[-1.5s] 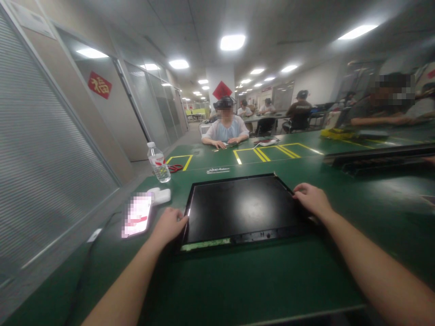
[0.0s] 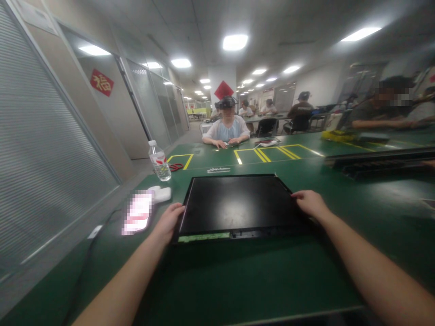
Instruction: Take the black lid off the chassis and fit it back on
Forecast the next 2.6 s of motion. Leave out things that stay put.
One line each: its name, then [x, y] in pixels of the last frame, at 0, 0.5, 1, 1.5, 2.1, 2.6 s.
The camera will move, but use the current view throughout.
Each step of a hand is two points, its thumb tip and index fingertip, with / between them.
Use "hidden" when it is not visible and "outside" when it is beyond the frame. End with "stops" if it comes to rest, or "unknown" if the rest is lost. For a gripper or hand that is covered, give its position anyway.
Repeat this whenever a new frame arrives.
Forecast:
flat black lid panel: [239, 201] [239, 201] [239, 200] [239, 199] [239, 194] [242, 186]
left hand: [187, 208]/[183, 206] [193, 209]/[188, 202] [193, 207]/[191, 205] [189, 206]/[192, 200] [192, 206]/[191, 191] [183, 203]/[186, 189]
right hand: [300, 201]/[291, 198] [299, 201]/[291, 198] [299, 201]/[291, 198] [299, 201]/[291, 198] [293, 196]/[289, 193] [297, 184]/[292, 181]

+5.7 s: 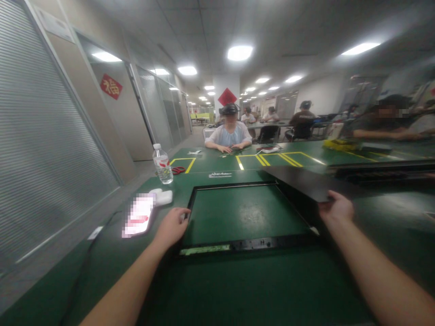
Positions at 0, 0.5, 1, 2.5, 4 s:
flat black lid panel: [304, 179] [276, 179] [244, 195] [240, 202] [240, 204]
left hand: [186, 219]/[191, 215] [187, 210]/[187, 203] unknown
right hand: [326, 194]/[335, 191] [314, 190]/[317, 187] [300, 196]/[293, 192] [297, 201]/[297, 199] [300, 204]/[298, 203]

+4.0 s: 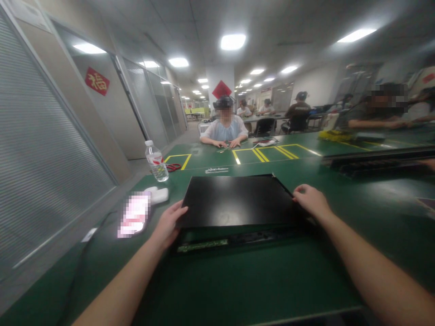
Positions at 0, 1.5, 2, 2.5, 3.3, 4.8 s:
flat black lid panel: [237, 198] [238, 199] [238, 201] [240, 207] stops

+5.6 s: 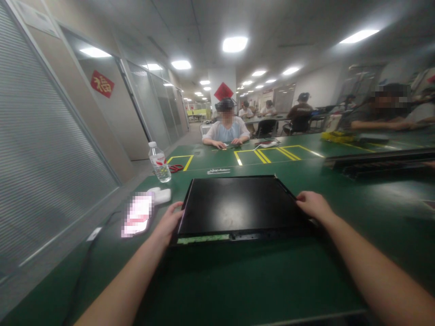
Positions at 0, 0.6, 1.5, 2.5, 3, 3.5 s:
flat black lid panel: [239, 203] [240, 202] [239, 199] [238, 192] [245, 189] [283, 176]
left hand: [190, 208]/[184, 203] [189, 212]/[193, 204] [195, 208]/[194, 198] [191, 206]/[188, 192] [186, 203]/[188, 195] [186, 215]/[186, 209]
right hand: [298, 203]/[297, 202] [298, 202]/[296, 202] [299, 203]/[296, 202] [291, 193]/[290, 192] [301, 190]/[296, 188] [313, 184]/[319, 183]

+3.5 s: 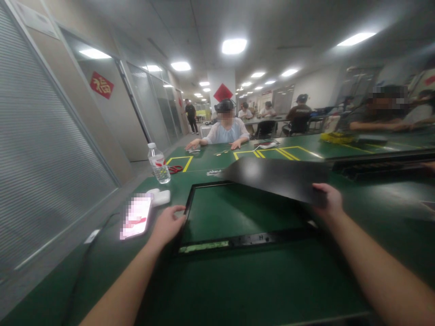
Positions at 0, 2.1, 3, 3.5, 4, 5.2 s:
flat black lid panel: [282, 177] [301, 175] [251, 184] [232, 192] [230, 193] [237, 197]
left hand: [185, 216]/[185, 210] [188, 219]/[189, 214] [179, 203]/[185, 198] [174, 206]/[177, 194] [177, 204]/[179, 192] [187, 210]/[190, 197]
right hand: [312, 185]/[318, 184] [320, 187]/[328, 186] [304, 190]/[296, 183] [290, 197]/[281, 195] [293, 196]/[290, 190] [298, 195]/[297, 194]

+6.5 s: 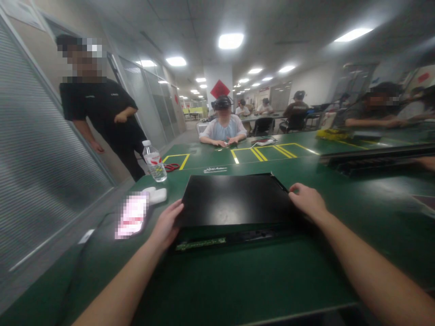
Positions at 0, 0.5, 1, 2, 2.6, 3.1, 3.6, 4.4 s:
left hand: [185, 207]/[186, 199] [185, 209]/[186, 200] [187, 209]/[185, 203] [188, 217]/[187, 213] [189, 218]/[188, 214] [189, 218]/[188, 216] [191, 217]/[189, 216] [188, 217]/[186, 214]

